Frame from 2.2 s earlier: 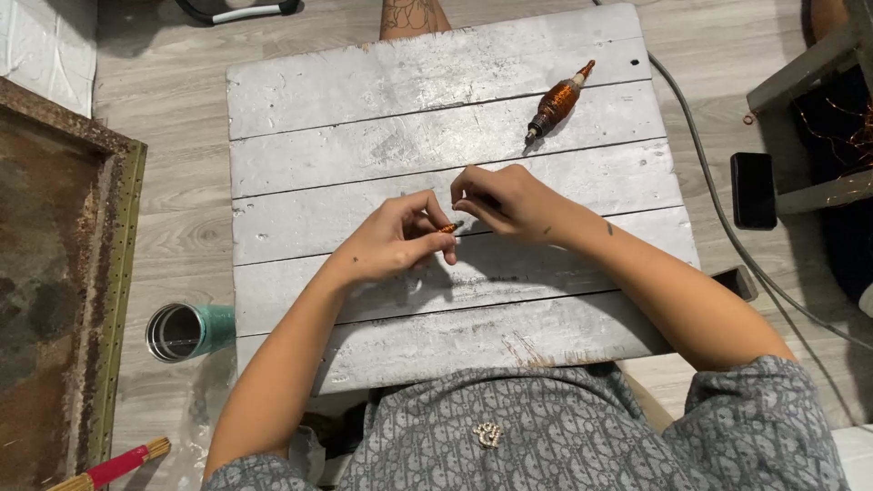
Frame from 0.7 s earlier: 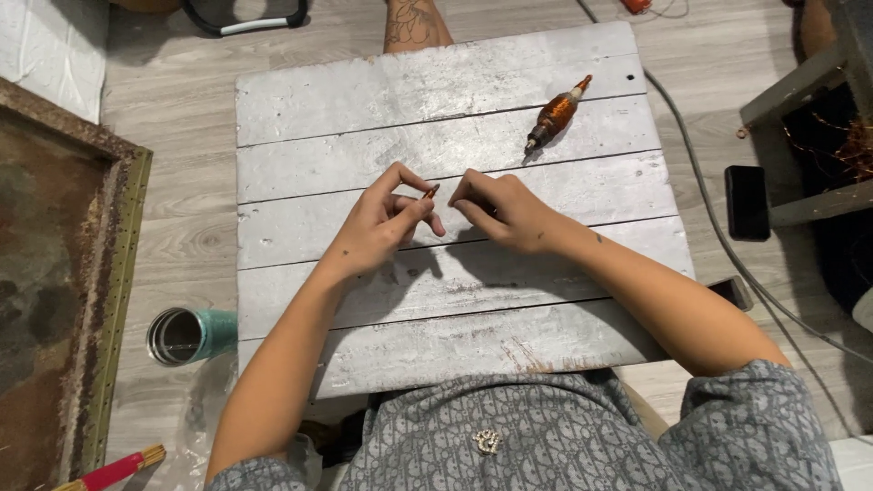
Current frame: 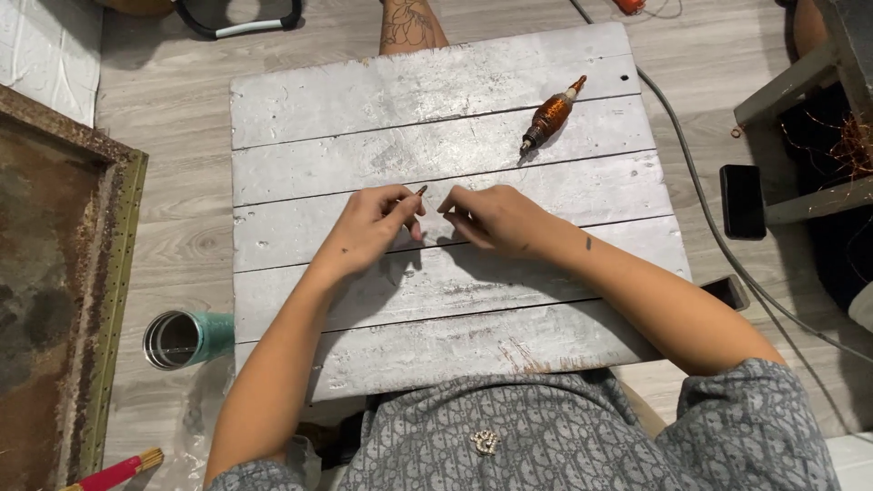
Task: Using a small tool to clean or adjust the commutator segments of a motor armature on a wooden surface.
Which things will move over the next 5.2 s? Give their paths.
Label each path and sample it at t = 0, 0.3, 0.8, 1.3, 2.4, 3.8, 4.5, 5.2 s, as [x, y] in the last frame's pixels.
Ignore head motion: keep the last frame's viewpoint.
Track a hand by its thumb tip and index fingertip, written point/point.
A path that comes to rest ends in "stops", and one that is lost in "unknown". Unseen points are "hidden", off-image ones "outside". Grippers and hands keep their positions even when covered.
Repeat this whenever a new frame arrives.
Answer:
thin tool wrapped in copper wire: [417, 195] [448, 258] [422, 193] [389, 164] [380, 159] [430, 181] [431, 178] [434, 202]
left hand: [417, 200]/[423, 217] [440, 262]/[447, 280] [419, 201]/[431, 214] [387, 165]/[397, 197] [376, 163]/[390, 193] [425, 183]/[435, 181] [421, 182]/[438, 179] [423, 209]/[427, 207]
right hand: [450, 214]/[449, 209] [455, 222]/[458, 229] [457, 220]/[446, 222] [465, 186]/[443, 149] [463, 183]/[449, 166] [452, 198]/[449, 203] [455, 199]/[452, 205] [470, 195]/[460, 203]

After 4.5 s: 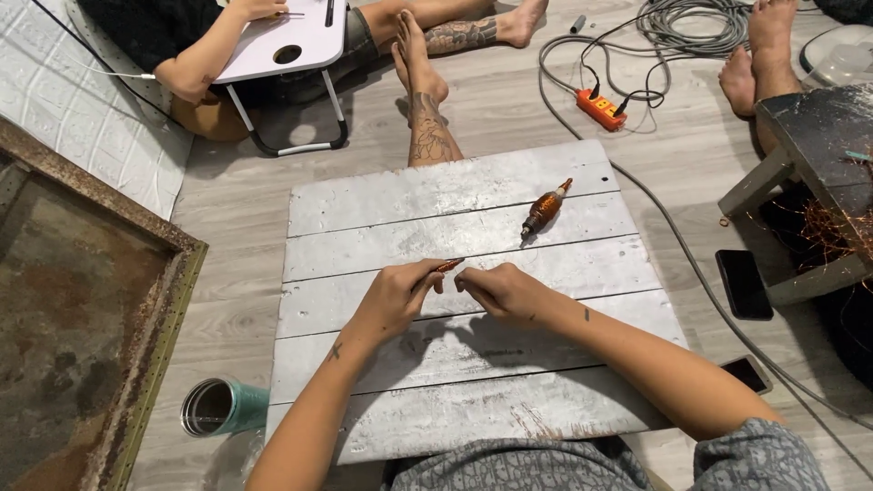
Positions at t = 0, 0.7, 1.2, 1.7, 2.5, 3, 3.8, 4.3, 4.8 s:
thin tool wrapped in copper wire: [446, 266] [449, 286] [437, 253] [465, 292] [462, 305] [450, 267] [470, 313] [472, 314] [464, 302]
left hand: [439, 269]/[452, 267] [439, 292]/[443, 291] [426, 261]/[433, 273] [452, 295]/[455, 308] [444, 310]/[452, 320] [439, 279]/[446, 293] [455, 315]/[460, 325] [457, 316]/[466, 326] [450, 307]/[452, 326]
right hand: [466, 284]/[463, 289] [479, 282]/[471, 288] [472, 268]/[461, 267] [475, 274]/[476, 282] [473, 271]/[466, 269] [477, 288]/[470, 284] [472, 293]/[471, 292] [474, 284]/[474, 284] [474, 286]/[462, 293]

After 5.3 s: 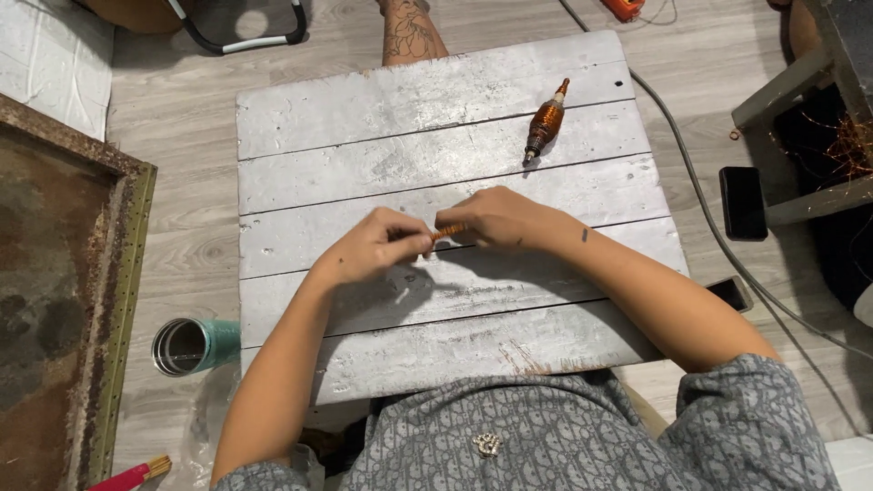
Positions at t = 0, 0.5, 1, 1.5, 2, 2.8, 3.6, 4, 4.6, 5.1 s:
thin tool wrapped in copper wire: [443, 233] [439, 214] [422, 193] [428, 208] [431, 217] [435, 255] [442, 213] [439, 219] [442, 209] [448, 216]
left hand: [427, 240]/[432, 260] [424, 221]/[427, 243] [413, 203]/[411, 230] [415, 217]/[416, 236] [414, 227]/[419, 243] [423, 266]/[427, 280] [426, 222]/[434, 235] [422, 226]/[424, 244] [423, 218]/[426, 241] [429, 228]/[431, 246]
right hand: [454, 228]/[438, 225] [453, 225]/[447, 228] [456, 235]/[442, 231] [464, 252]/[436, 237] [459, 253]/[437, 245] [461, 241]/[453, 245] [462, 241]/[459, 248] [460, 252]/[456, 255] [465, 247]/[453, 249] [464, 236]/[452, 240]

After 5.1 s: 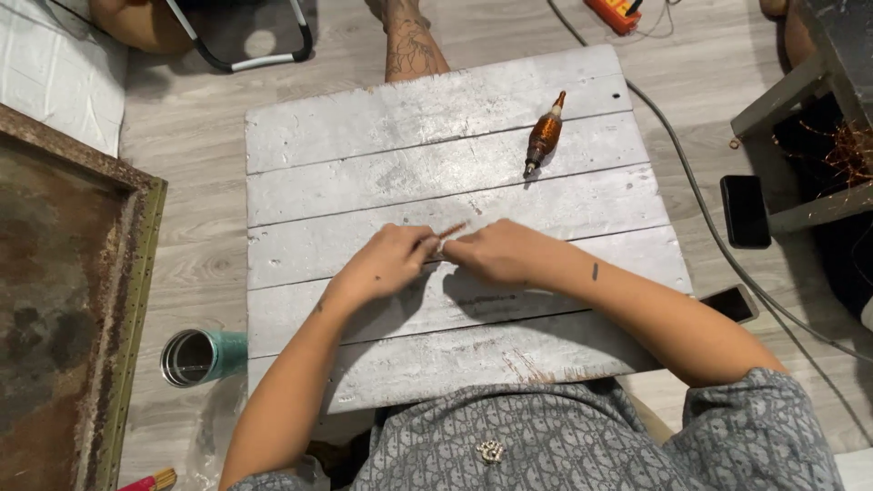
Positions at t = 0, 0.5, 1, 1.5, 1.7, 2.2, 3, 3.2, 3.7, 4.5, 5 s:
thin tool wrapped in copper wire: [447, 232] [447, 260] [460, 276] [462, 269] [461, 293] [442, 223] [428, 207] [427, 198] [434, 236] [437, 248] [439, 213]
left hand: [430, 244]/[432, 262] [437, 273]/[433, 287] [442, 279]/[441, 296] [449, 273]/[454, 287] [447, 294]/[437, 314] [424, 234]/[434, 251] [411, 218]/[417, 242] [409, 214]/[419, 237] [422, 244]/[423, 259] [429, 250]/[432, 272] [422, 225]/[427, 245]
right hand: [464, 251]/[452, 255] [466, 229]/[455, 237] [466, 234]/[457, 240] [468, 233]/[461, 238] [466, 240]/[461, 247] [454, 244]/[448, 252] [456, 242]/[452, 247] [456, 238]/[451, 243] [453, 245]/[443, 248] [461, 236]/[451, 237] [459, 236]/[440, 240]

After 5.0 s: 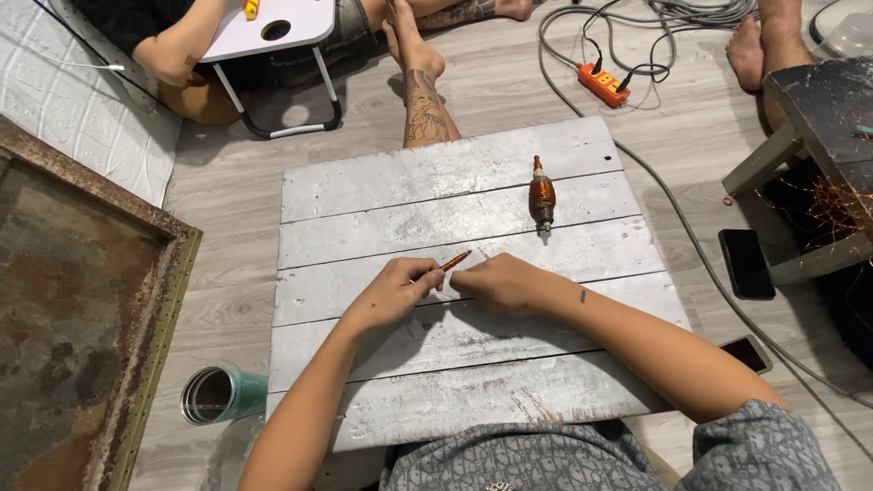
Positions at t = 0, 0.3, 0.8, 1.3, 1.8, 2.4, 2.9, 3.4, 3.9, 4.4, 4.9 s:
thin tool wrapped in copper wire: [452, 263] [467, 308] [471, 309] [446, 279] [452, 276] [433, 246] [443, 242] [475, 311] [448, 268] [478, 332] [448, 269]
left hand: [436, 274]/[440, 292] [451, 309]/[447, 331] [448, 308]/[464, 324] [434, 287]/[443, 303] [436, 286]/[433, 309] [426, 255]/[414, 288] [435, 250]/[432, 286] [459, 312]/[454, 337] [435, 276]/[438, 289] [464, 335]/[457, 353] [436, 278]/[436, 300]
right hand: [469, 285]/[452, 289] [471, 279]/[468, 284] [478, 270]/[467, 273] [469, 279]/[443, 272] [469, 300]/[460, 298] [525, 195]/[575, 99] [445, 272]/[449, 218] [474, 287]/[457, 287] [470, 293]/[450, 283] [475, 282]/[457, 282] [468, 301]/[445, 299]

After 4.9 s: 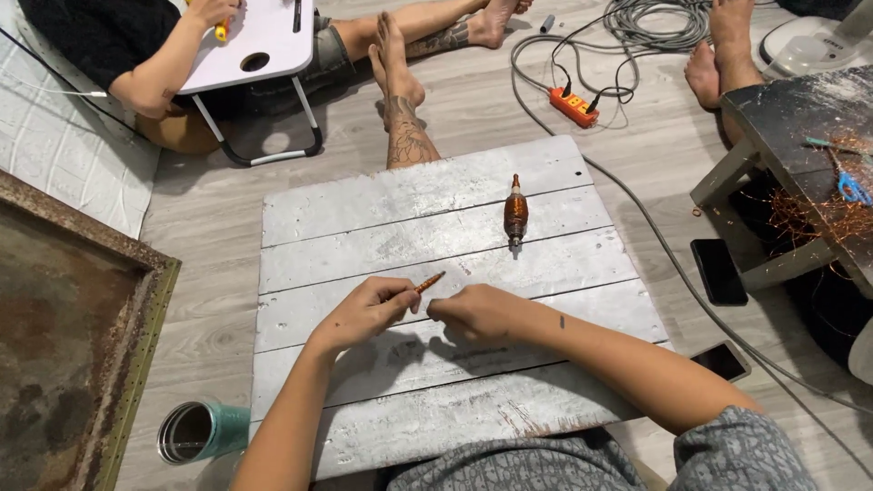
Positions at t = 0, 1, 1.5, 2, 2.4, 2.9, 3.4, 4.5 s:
thin tool wrapped in copper wire: [427, 284] [424, 287] [425, 266] [437, 289] [415, 259] [360, 236] [348, 230] [416, 256]
left hand: [416, 293]/[416, 315] [411, 295]/[414, 308] [414, 279]/[419, 293] [424, 299]/[425, 313] [412, 267]/[408, 299] [359, 243]/[366, 275] [344, 236]/[353, 272] [414, 264]/[406, 297]
right hand: [448, 315]/[426, 313] [446, 310]/[442, 320] [454, 301]/[445, 301] [451, 302]/[447, 307] [443, 278]/[431, 254] [458, 254]/[446, 222] [456, 247]/[446, 246] [451, 263]/[467, 243]

